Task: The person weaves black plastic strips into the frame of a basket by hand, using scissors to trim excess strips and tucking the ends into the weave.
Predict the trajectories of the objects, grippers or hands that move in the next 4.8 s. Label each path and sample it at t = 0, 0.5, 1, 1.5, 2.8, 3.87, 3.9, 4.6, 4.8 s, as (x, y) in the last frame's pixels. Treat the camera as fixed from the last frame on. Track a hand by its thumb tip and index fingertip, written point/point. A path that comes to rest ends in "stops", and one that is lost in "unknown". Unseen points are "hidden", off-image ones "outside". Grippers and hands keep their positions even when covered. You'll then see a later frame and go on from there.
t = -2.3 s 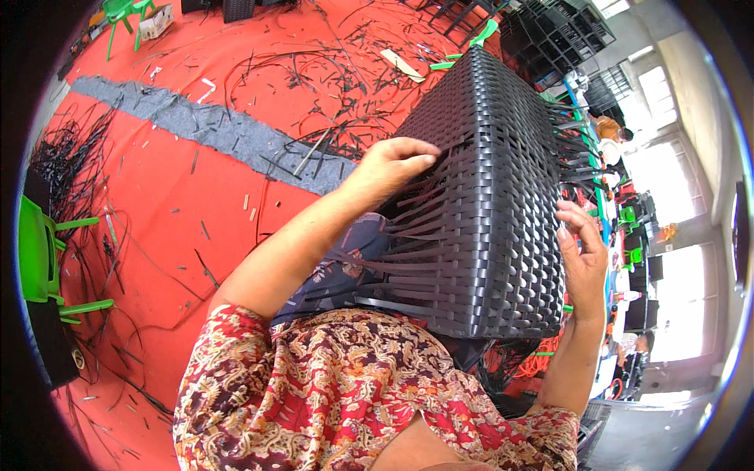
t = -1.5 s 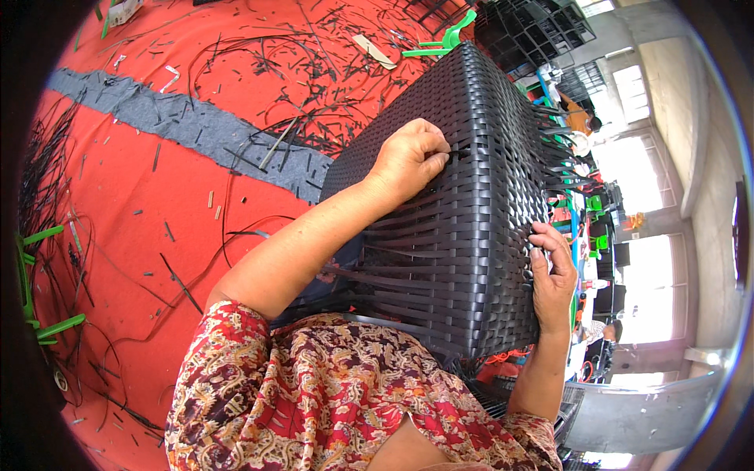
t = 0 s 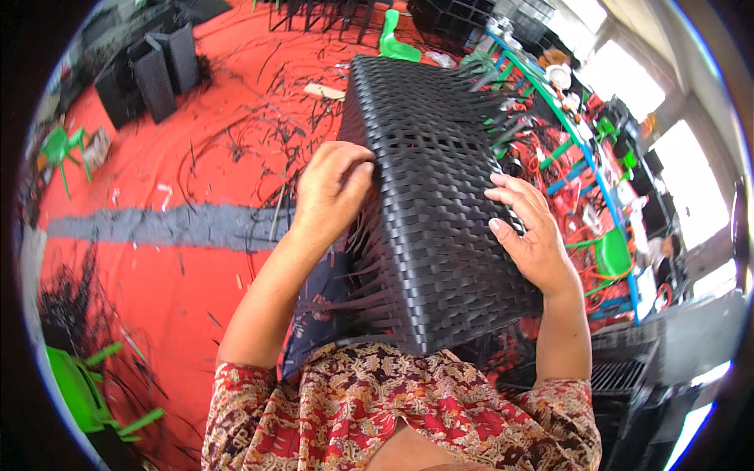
black woven basket: (430, 194) (415, 195) (398, 194) (401, 188) (419, 199) (389, 197) (379, 200) (385, 197) (402, 207)
long black plastic strip: hidden (501, 167) (501, 167) hidden (490, 161) (501, 166) (497, 164) (545, 191) (507, 180)
left hand: (364, 167)/(368, 153) (386, 141)/(390, 131) (341, 164)/(334, 136) (358, 176)/(342, 152) (405, 122)/(407, 115) (439, 144)/(436, 137) (437, 144)/(433, 137) (427, 94)/(423, 106) (446, 86)/(445, 114)
right hand: (497, 222)/(494, 197) (476, 239)/(460, 223) (454, 189)/(446, 166) (413, 165)/(398, 143) (483, 174)/(469, 171) (540, 163)/(522, 161) (548, 165)/(532, 163) (623, 168)/(592, 166) (522, 167)/(526, 178)

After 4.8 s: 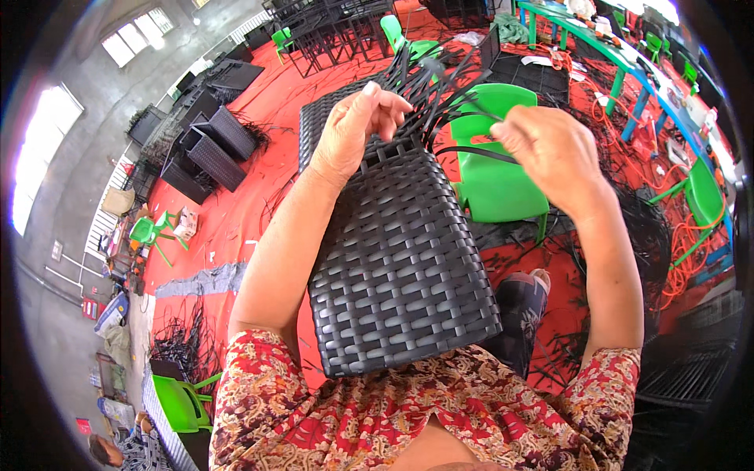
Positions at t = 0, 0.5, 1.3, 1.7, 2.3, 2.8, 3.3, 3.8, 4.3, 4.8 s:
black woven basket: (389, 218) (401, 219) (399, 220) (417, 223) (379, 213) (384, 215) (393, 212) (398, 212) stops
long black plastic strip: (483, 151) (466, 132) (450, 139) (444, 133) (426, 145) (446, 116) (480, 116) (461, 107) (456, 115) (457, 113)
left hand: (373, 88)/(404, 109) (397, 106)/(411, 113) (390, 144)/(405, 132) (383, 141)/(404, 131) (399, 149)/(413, 136) (404, 144)/(402, 135) (414, 146)/(412, 138) (418, 146)/(410, 140) (421, 138)/(419, 131) (405, 146)/(408, 136)
right hand: (498, 128)/(525, 136) (467, 150)/(479, 141) (464, 142)/(469, 151) (464, 141)/(469, 148) (436, 148)/(445, 150) (428, 144)/(443, 154) (441, 139)/(446, 140) (441, 140)/(455, 139) (450, 144)/(454, 140) (455, 146)/(451, 141)

